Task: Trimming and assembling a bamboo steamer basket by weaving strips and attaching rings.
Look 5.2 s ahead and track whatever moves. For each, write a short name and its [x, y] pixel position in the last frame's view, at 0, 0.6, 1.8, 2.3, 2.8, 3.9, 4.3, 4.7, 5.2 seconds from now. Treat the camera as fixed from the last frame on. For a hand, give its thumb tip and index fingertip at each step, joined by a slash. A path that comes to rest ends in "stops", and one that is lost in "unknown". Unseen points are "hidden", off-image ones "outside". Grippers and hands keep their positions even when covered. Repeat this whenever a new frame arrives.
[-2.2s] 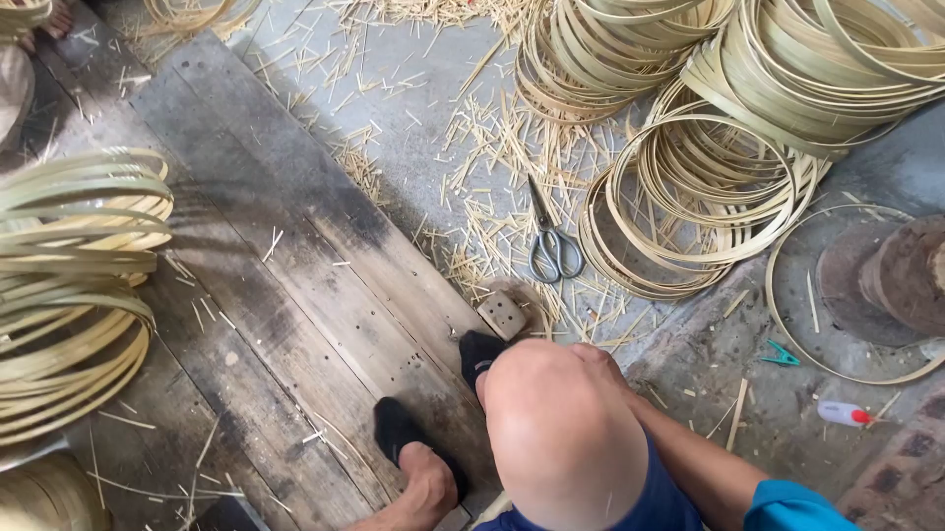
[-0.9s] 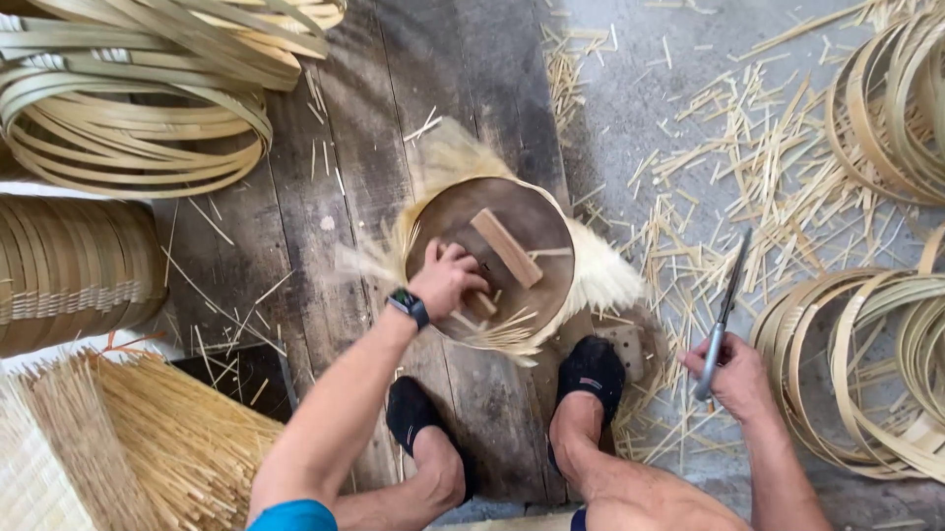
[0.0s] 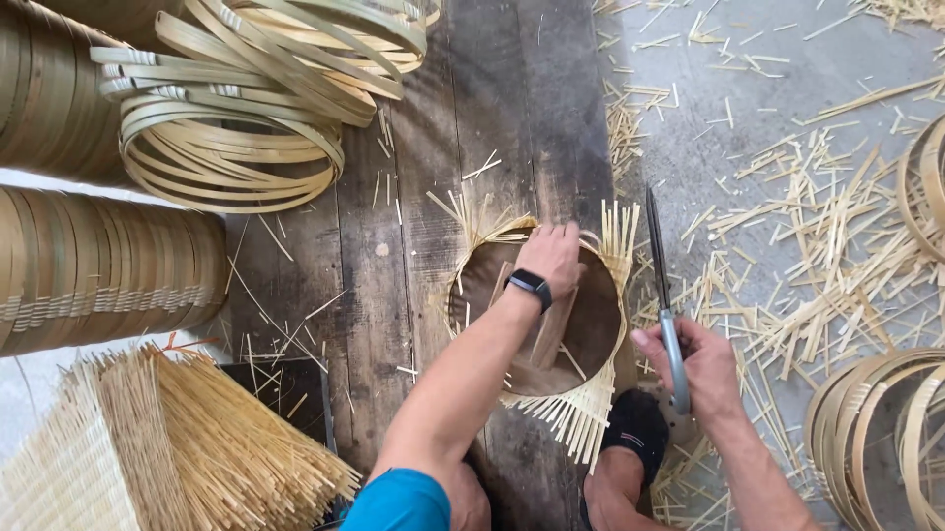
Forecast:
round wooden mold with two handles: [534, 316] [540, 300] [565, 300] [562, 297] [565, 292] [557, 295] [556, 296] [558, 297] [554, 303]
round woven bamboo tray: [537, 316] [543, 300] [565, 300] [562, 297] [565, 292] [554, 294] stops
large metal scissors: [664, 307] [622, 285] [678, 298] [695, 286] [687, 275] [683, 282] [664, 275] [661, 276] [646, 258]
clump of trimmed bamboo strips: hidden hidden hidden hidden hidden [629, 228] [638, 231] [645, 252] [653, 289]
left hand: [589, 273]/[576, 220] [588, 297]/[571, 247] [601, 322]/[577, 264] [581, 336]/[580, 272] [562, 343]/[592, 289] [575, 359]/[583, 316] [581, 345]/[581, 326] [560, 352]/[568, 338] [602, 300]/[527, 257]
right hand: [640, 331]/[649, 335] [609, 307]/[626, 318] [692, 304]/[718, 314] [705, 296]/[723, 294] [700, 293]/[714, 296] [693, 291]/[706, 291] [683, 278]/[695, 265] [674, 282]/[695, 264] [675, 277]/[696, 270]

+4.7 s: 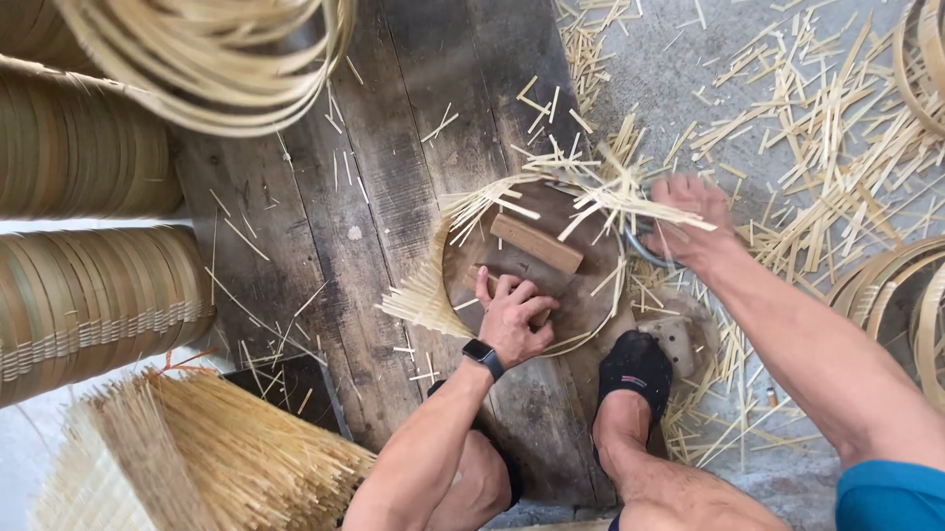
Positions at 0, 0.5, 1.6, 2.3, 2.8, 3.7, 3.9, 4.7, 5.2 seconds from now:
large metal scissors: [632, 224] [614, 208] [637, 223] [660, 221] [656, 218] [662, 224] [624, 201] [654, 185] [813, 311]
clump of trimmed bamboo strips: [620, 199] [636, 236] [590, 213] [619, 216] [619, 218] [638, 217] [627, 197] [622, 174] [895, 48]
left hand: [545, 321]/[551, 306] [578, 261]/[494, 231] [561, 311]/[536, 231] [530, 314]/[562, 248] [535, 315]/[568, 270] [521, 327]/[557, 305] [522, 331]/[559, 309] [518, 327]/[538, 323] [547, 324]/[572, 297]
right hand: [656, 225]/[675, 202] [656, 220]/[677, 207] [658, 225]/[671, 201] [671, 216]/[688, 215] [670, 212]/[681, 211] [666, 211]/[682, 215] [647, 196]/[661, 193] [667, 193]/[669, 182] [764, 305]/[785, 306]

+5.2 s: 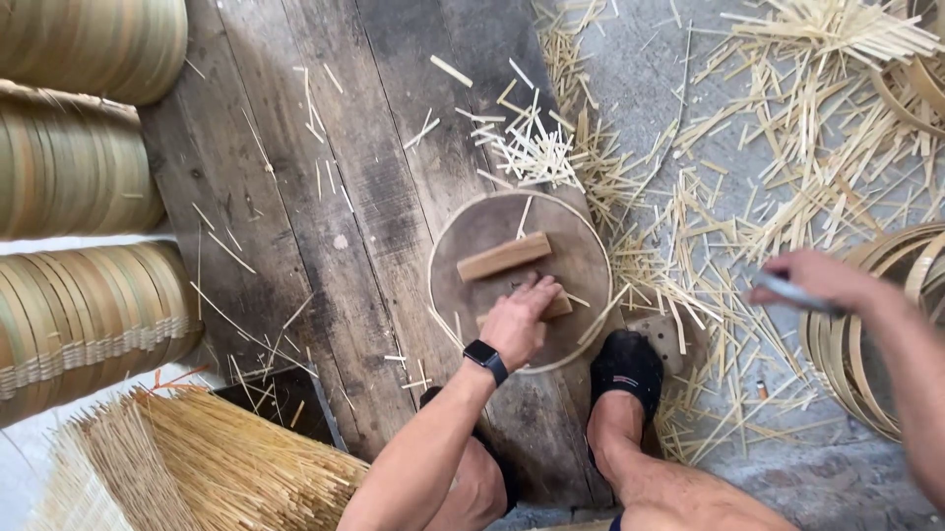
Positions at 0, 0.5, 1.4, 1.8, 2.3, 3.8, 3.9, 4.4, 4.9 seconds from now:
round wooden mold with two handles: [520, 279] [529, 276] [519, 278] [522, 280] [520, 277] [530, 203] [533, 200] [539, 187] [522, 197]
round woven bamboo tray: [520, 279] [532, 274] [520, 276] [520, 281] [513, 281] [507, 197] [512, 190] [518, 177] [503, 176]
large metal scissors: [794, 292] [724, 179] stops
left hand: [531, 321]/[555, 292] [539, 190]/[529, 171] [439, 235]/[433, 236] [444, 255]/[434, 252] [449, 325]/[462, 327] [466, 281]/[455, 238] [467, 268]/[451, 225] [483, 245]/[465, 198] [458, 214]/[447, 182]
right hand: [746, 289]/[768, 288] [617, 258]/[632, 234] [600, 291]/[614, 281] [600, 293]/[611, 285] [591, 280]/[589, 276] [506, 265]/[520, 232] [507, 259]/[519, 228] [515, 245]/[525, 213] [483, 254]/[492, 215]

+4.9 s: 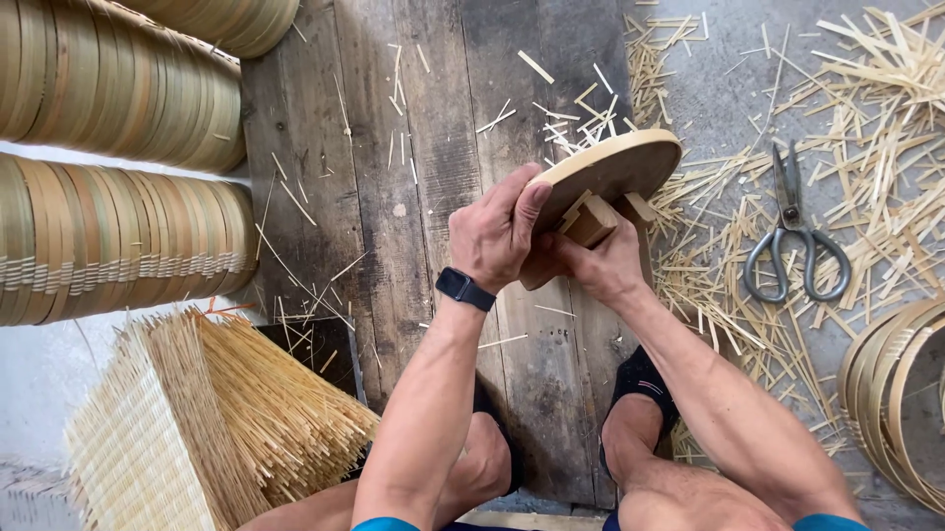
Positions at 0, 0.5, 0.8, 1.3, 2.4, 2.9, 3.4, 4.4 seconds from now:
round wooden mold with two handles: [598, 189] [589, 194] [622, 249] [671, 326] [614, 282] [586, 267] [550, 267] [539, 259]
round woven bamboo tray: [594, 156] [587, 157] [586, 191] [495, 202] [297, 184] [305, 176] stops
square woven bamboo mat: [136, 440] [136, 440] [136, 440] [136, 440] [136, 440] [136, 440] [136, 440] outside
left hand: [542, 187]/[534, 161] [528, 193]/[533, 174] [482, 201]/[480, 176] [419, 235]/[416, 225] [328, 235]/[333, 221] [256, 314]/[201, 279] [132, 450]/[115, 452] [57, 420]/[58, 383]
right hand: [548, 237]/[561, 206] [541, 247]/[555, 215] [625, 278]/[620, 260] [722, 348]/[696, 331] [690, 312]/[671, 306] [639, 322]/[633, 315] [571, 344]/[572, 364] [654, 301]/[647, 292]

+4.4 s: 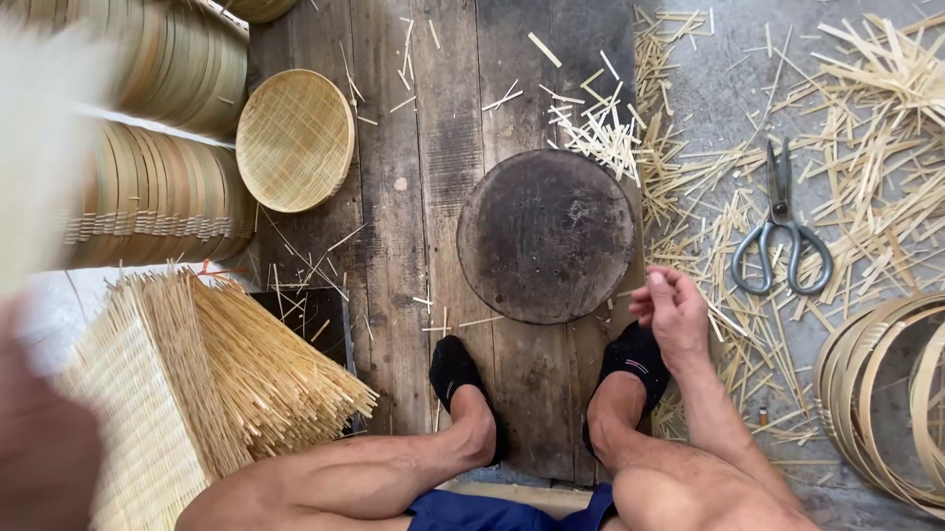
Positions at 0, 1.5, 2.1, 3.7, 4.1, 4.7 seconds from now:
square woven bamboo mat: [37, 148] [549, 215] [565, 216] [562, 206] stops
left hand: [82, 329]/[85, 296] [483, 239]/[433, 220] [560, 333]/[588, 256] [596, 347]/[581, 344] [660, 290]/[642, 244] [576, 158]/[598, 169]
right hand: [656, 280]/[648, 273] [633, 243]/[653, 229] [831, 270]/[865, 265] unknown

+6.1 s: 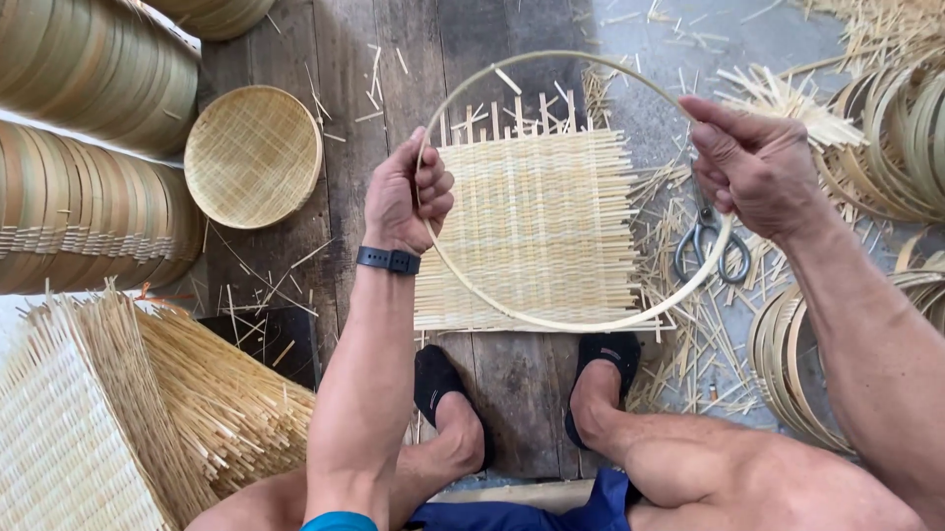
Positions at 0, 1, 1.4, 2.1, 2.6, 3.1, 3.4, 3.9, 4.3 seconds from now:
thin bamboo ring: [576, 189] [525, 233] [524, 230] [527, 231] [527, 230] [533, 222] [534, 222] [530, 223] [536, 228]
left hand: [419, 128]/[432, 157] [437, 237]/[430, 233] [440, 237]/[432, 235] [445, 247]/[437, 246] [439, 247]/[432, 244] [507, 155]/[496, 137] [507, 145]/[504, 142] [510, 150]/[508, 143] [508, 152]/[511, 150]
right hand: [710, 120]/[690, 98] [608, 227]/[610, 201] [609, 222]/[614, 207] [606, 224]/[613, 216] [609, 226]/[616, 221] [501, 321]/[497, 258] [503, 316]/[495, 260] [493, 320]/[493, 263] [503, 272]/[508, 232]

